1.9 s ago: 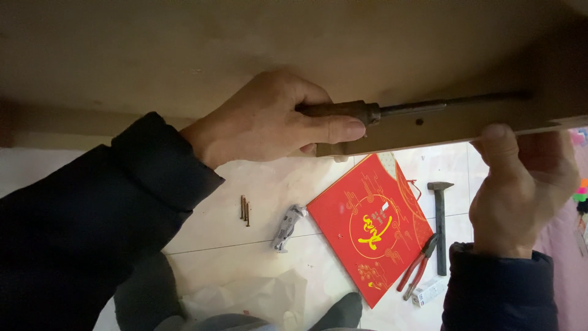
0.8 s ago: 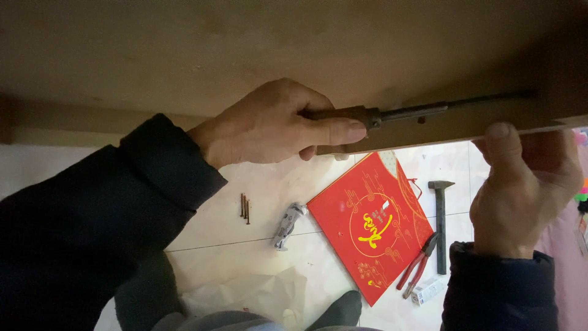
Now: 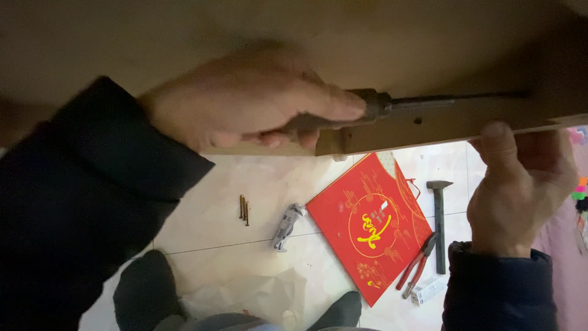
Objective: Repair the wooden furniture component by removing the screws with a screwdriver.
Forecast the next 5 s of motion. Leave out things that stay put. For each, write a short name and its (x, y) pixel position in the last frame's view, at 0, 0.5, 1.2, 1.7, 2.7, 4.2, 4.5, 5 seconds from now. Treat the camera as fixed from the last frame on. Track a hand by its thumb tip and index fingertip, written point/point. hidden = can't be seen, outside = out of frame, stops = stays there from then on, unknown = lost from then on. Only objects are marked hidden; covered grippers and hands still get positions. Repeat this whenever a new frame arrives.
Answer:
wooden-handled screwdriver: (389, 104) (402, 98) (414, 94) (428, 87) (415, 90) (394, 87) (412, 88) (407, 86)
left hand: (365, 111)/(318, 144) (387, 107)/(329, 144) (406, 103)/(352, 127) (398, 86)/(328, 128) (407, 110)/(326, 86) (384, 108)/(326, 78) (400, 110)/(333, 93) (379, 84)/(305, 97)
right hand: (491, 125)/(504, 119) (495, 125)/(506, 119) (483, 130)/(506, 105) (489, 133)/(503, 127) (495, 130)/(506, 105) (488, 122)/(495, 113) (490, 125)/(498, 109) (486, 129)/(509, 126)

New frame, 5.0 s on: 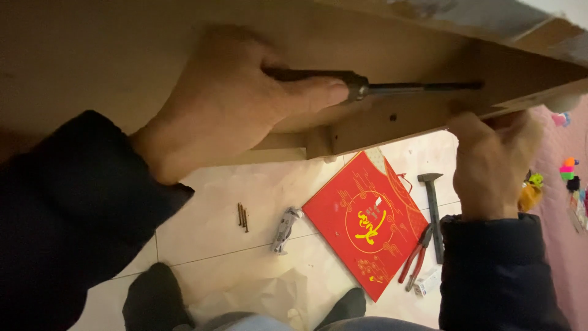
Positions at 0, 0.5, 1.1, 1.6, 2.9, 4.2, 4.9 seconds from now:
wooden-handled screwdriver: (366, 88) (377, 89) (377, 85) (380, 83) (357, 97) (309, 133) (308, 137)
left hand: (344, 89)/(278, 106) (354, 106)/(275, 85) (351, 111)/(279, 83) (366, 95)/(282, 87) (338, 117)/(276, 98) (298, 140)/(254, 155) (297, 141)/(257, 164)
right hand: (453, 120)/(472, 115) (455, 122)/(474, 124) (454, 117)/(469, 118) (459, 124)/(471, 120) (453, 135)/(457, 119) (396, 136)/(415, 129) (393, 135)/(411, 119)

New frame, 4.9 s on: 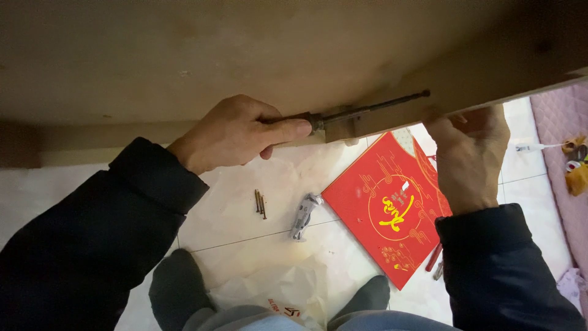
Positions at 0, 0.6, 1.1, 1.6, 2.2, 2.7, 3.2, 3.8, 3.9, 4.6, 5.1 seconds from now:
wooden-handled screwdriver: (321, 121) (320, 121) (319, 121) (320, 122) (319, 125) (324, 116) (325, 112) (335, 116) (335, 114) (331, 108) (331, 110)
left hand: (309, 126)/(264, 154) (307, 124)/(283, 153) (306, 123)/(279, 152) (306, 127)/(270, 151) (304, 125)/(301, 143) (308, 110)/(303, 132) (309, 118)/(250, 132) (319, 118)/(274, 142) (318, 129)/(281, 127) (325, 128)/(271, 118) (320, 119)/(273, 128)

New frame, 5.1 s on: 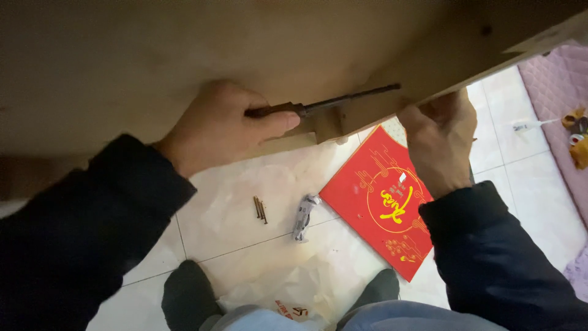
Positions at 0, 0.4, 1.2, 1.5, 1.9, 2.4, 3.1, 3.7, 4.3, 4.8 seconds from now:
left hand: (294, 119)/(250, 133) (291, 109)/(283, 113) (298, 113)/(247, 138) (304, 125)/(254, 121) (300, 123)/(248, 126) (304, 118)/(260, 141) (297, 131)/(254, 132) (300, 125)/(255, 127) (303, 121)/(257, 117) (304, 122)/(278, 113)

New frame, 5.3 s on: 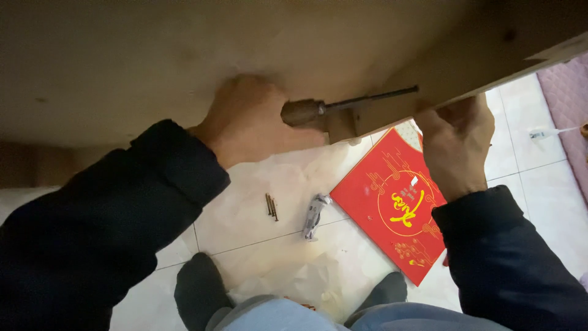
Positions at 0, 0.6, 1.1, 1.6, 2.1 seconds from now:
wooden-handled screwdriver: (322, 109) (320, 108) (318, 104) (315, 110) (333, 128)
left hand: (323, 133)/(283, 121) (286, 122)/(271, 121) (282, 110)/(274, 112) (280, 116)/(268, 120) (330, 155)/(311, 160)
right hand: (415, 97)/(433, 87) (417, 103)/(434, 89) (417, 105)/(435, 86) (460, 82)/(490, 61) (474, 118)/(496, 89)

